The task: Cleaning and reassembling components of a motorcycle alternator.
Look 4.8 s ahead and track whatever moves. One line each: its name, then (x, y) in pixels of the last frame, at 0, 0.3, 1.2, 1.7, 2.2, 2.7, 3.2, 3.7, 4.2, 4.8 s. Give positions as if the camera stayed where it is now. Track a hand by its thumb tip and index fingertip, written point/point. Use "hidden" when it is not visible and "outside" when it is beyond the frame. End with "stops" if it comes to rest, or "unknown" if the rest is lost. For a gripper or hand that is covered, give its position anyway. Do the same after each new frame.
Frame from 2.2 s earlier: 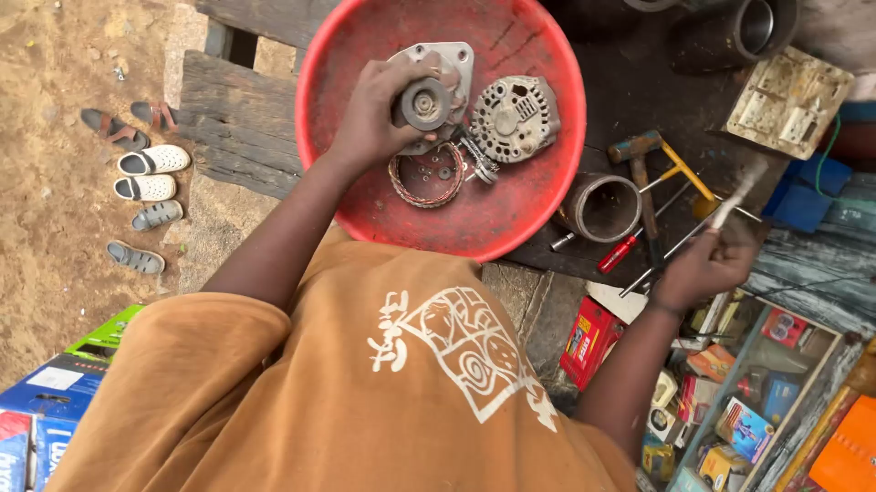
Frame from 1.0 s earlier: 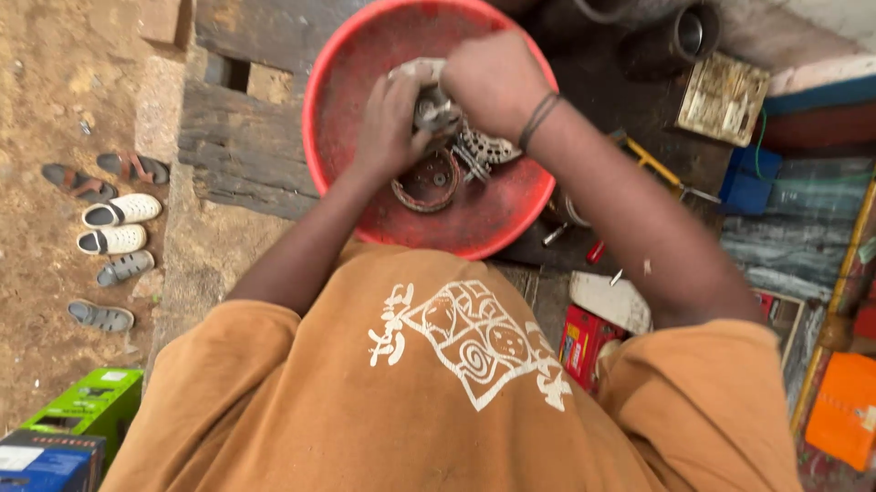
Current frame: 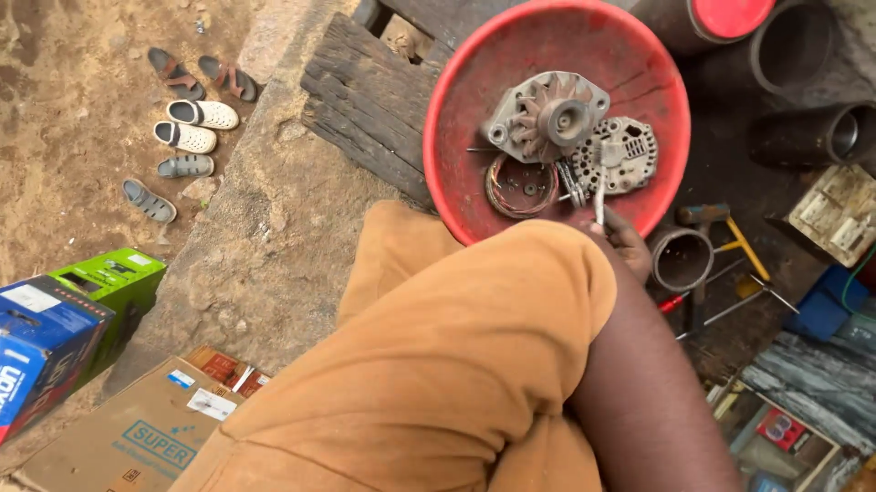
alternator front housing with pulley and fan: (550, 118) (550, 118) (550, 118) (550, 118) (550, 118) (550, 118) (550, 118) (550, 118) (550, 116) (532, 94)
white toothbrush: (601, 195) (577, 183) hidden hidden hidden (607, 260) (583, 246) (601, 243) (583, 270) (602, 289)
left hand: (686, 384)/(740, 367) (686, 316)/(739, 295) (739, 355)/(758, 344) (664, 390)/(728, 378) (706, 328)/(771, 281) (446, 155)/(446, 136) (447, 165)/(450, 150) (426, 180)/(428, 151) (540, 161)/(573, 73) (543, 114)/(552, 67)

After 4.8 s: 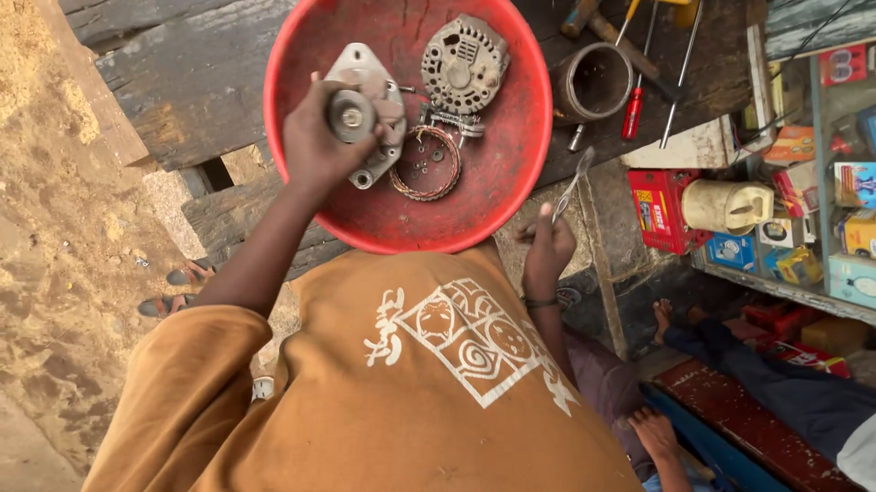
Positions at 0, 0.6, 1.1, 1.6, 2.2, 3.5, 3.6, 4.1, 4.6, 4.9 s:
alternator front housing with pulley and fan: (361, 116) (338, 133) (338, 132) (334, 127) stops
white toothbrush: (571, 186) (487, 128) (464, 109) (486, 124) (480, 131) (491, 121) (491, 121) (487, 122) (478, 120) (477, 120)
small metal rectifier assembly: (453, 122) (453, 122) (444, 122) (471, 137) (468, 143) (466, 142) (466, 142) (463, 141) stops
left hand: (381, 128)/(348, 91) (341, 149)/(304, 109) (335, 149)/(308, 110) (332, 142)/(299, 110) (336, 121)/(293, 112) (324, 133)/(291, 88) (326, 140)/(293, 92) (313, 157)/(321, 130) (303, 147)/(321, 110) (310, 135)/(305, 103)
right hand: (549, 209)/(534, 227) (484, 154)/(491, 142) (462, 136)/(473, 128) (477, 148)/(494, 148) (464, 151)/(485, 159) (463, 145)/(485, 153) (463, 145)/(485, 153) (460, 144)/(483, 154) stops

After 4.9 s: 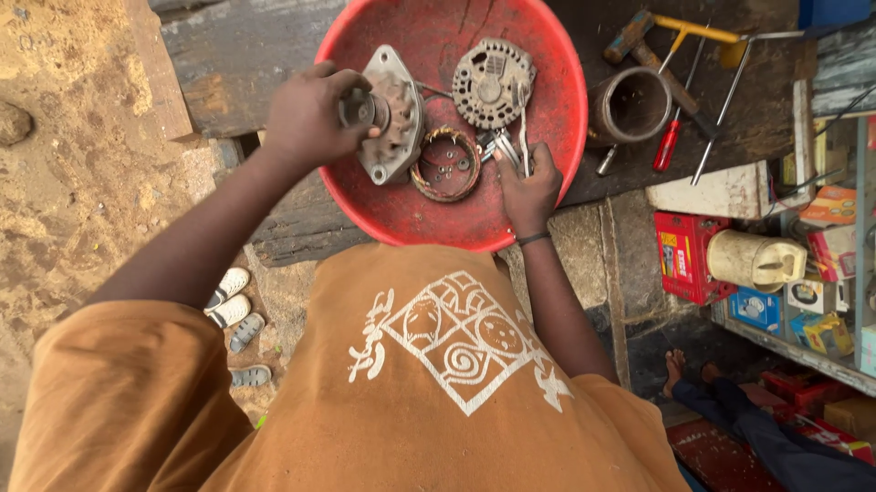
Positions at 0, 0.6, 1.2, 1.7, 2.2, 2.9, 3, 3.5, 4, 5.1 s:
left hand: (363, 121)/(363, 91) (379, 122)/(357, 83) (381, 120)/(340, 108) (376, 142)/(355, 85) (379, 128)/(350, 95) (368, 134)/(370, 83) (372, 132)/(366, 82) (367, 136)/(381, 96) (366, 132)/(382, 102) (362, 141)/(383, 130)

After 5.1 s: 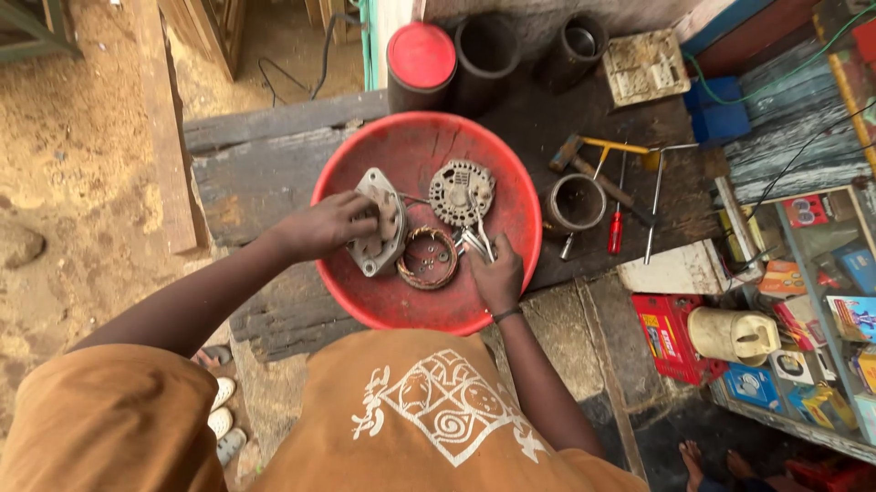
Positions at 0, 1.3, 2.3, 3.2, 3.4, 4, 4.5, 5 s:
left hand: (355, 238)/(372, 228) (349, 233)/(368, 218) (356, 234)/(363, 196) (362, 224)/(354, 189) (359, 229)/(352, 193) (342, 232)/(371, 213) (361, 233)/(348, 198) (356, 236)/(352, 194)

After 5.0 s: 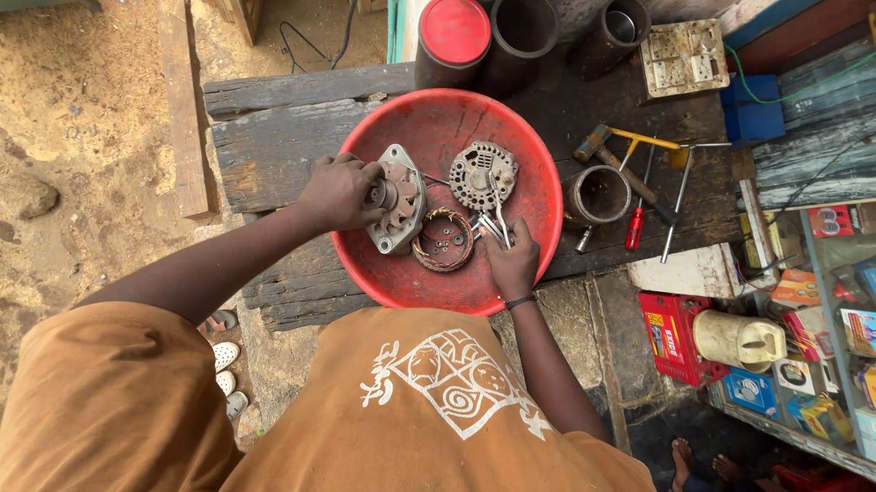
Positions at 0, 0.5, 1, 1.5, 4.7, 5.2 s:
alternator front housing with pulley and fan: (393, 200) (393, 200) (394, 198) (376, 180) (376, 177) (365, 177)
white toothbrush: (498, 210) (497, 211) (498, 214) (499, 192) (475, 189) (476, 184)
small metal rectifier assembly: (487, 227) (490, 228) (506, 221) (558, 210) (533, 203) (511, 193)
left hand: (376, 218)/(374, 174) (366, 212)/(386, 206) (389, 192)/(360, 177) (364, 187)/(346, 163) (359, 182)/(377, 179) (343, 179)/(347, 154)
right hand: (485, 232)/(504, 238) (482, 231)/(500, 236) (489, 231)/(499, 225) (489, 213)/(507, 213) (466, 209)/(481, 202) (461, 205)/(477, 203)

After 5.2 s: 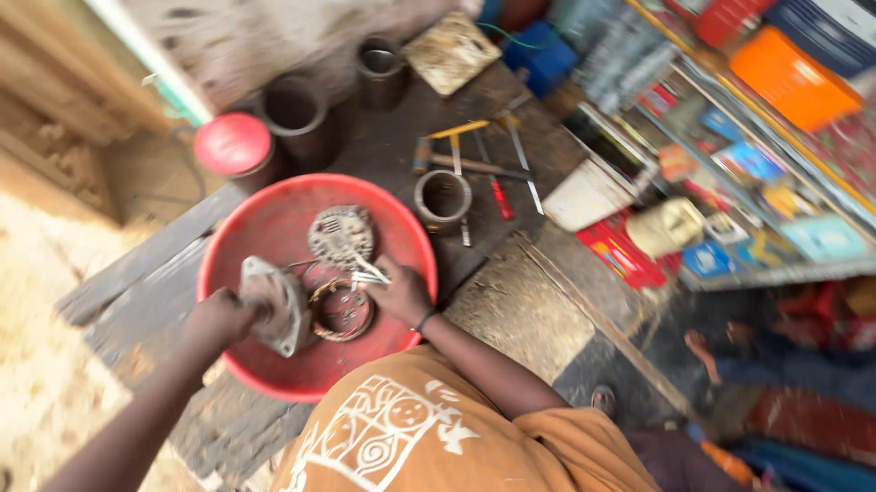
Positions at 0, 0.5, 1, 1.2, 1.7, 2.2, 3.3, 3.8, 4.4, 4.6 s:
alternator front housing with pulley and fan: (274, 306) (286, 310) (285, 313) (269, 319) (275, 316) (277, 327) (281, 298) (310, 268) (297, 287) (297, 287)
perforated alternator rear cover: (341, 236) (341, 236) (341, 236) (341, 236) (359, 247) (353, 232) (395, 252) (399, 259) (406, 246) (410, 262)
white toothbrush: (363, 261) (368, 266) (371, 270) (388, 248) (349, 233) (358, 205) (413, 248) (423, 246) (449, 231) (462, 233)
small metal rectifier assembly: (365, 279) (354, 301) (339, 306) (333, 317) stops
left hand: (253, 321)/(245, 297) (271, 307)/(250, 313) (272, 309)/(250, 317) (262, 317)/(228, 312) (269, 316)/(235, 315) (266, 324)/(237, 331) (274, 308)/(237, 281) (320, 262)/(336, 240) (247, 377)/(247, 365) (233, 398)/(217, 393)
right hand: (361, 286)/(374, 274) (368, 293)/(383, 284) (367, 295)/(380, 288) (376, 269)/(390, 275) (364, 247)/(378, 248) (359, 235)/(362, 235) (407, 264)/(411, 270) (415, 261)/(418, 272) (432, 252)/(430, 254) (441, 265)/(442, 267)

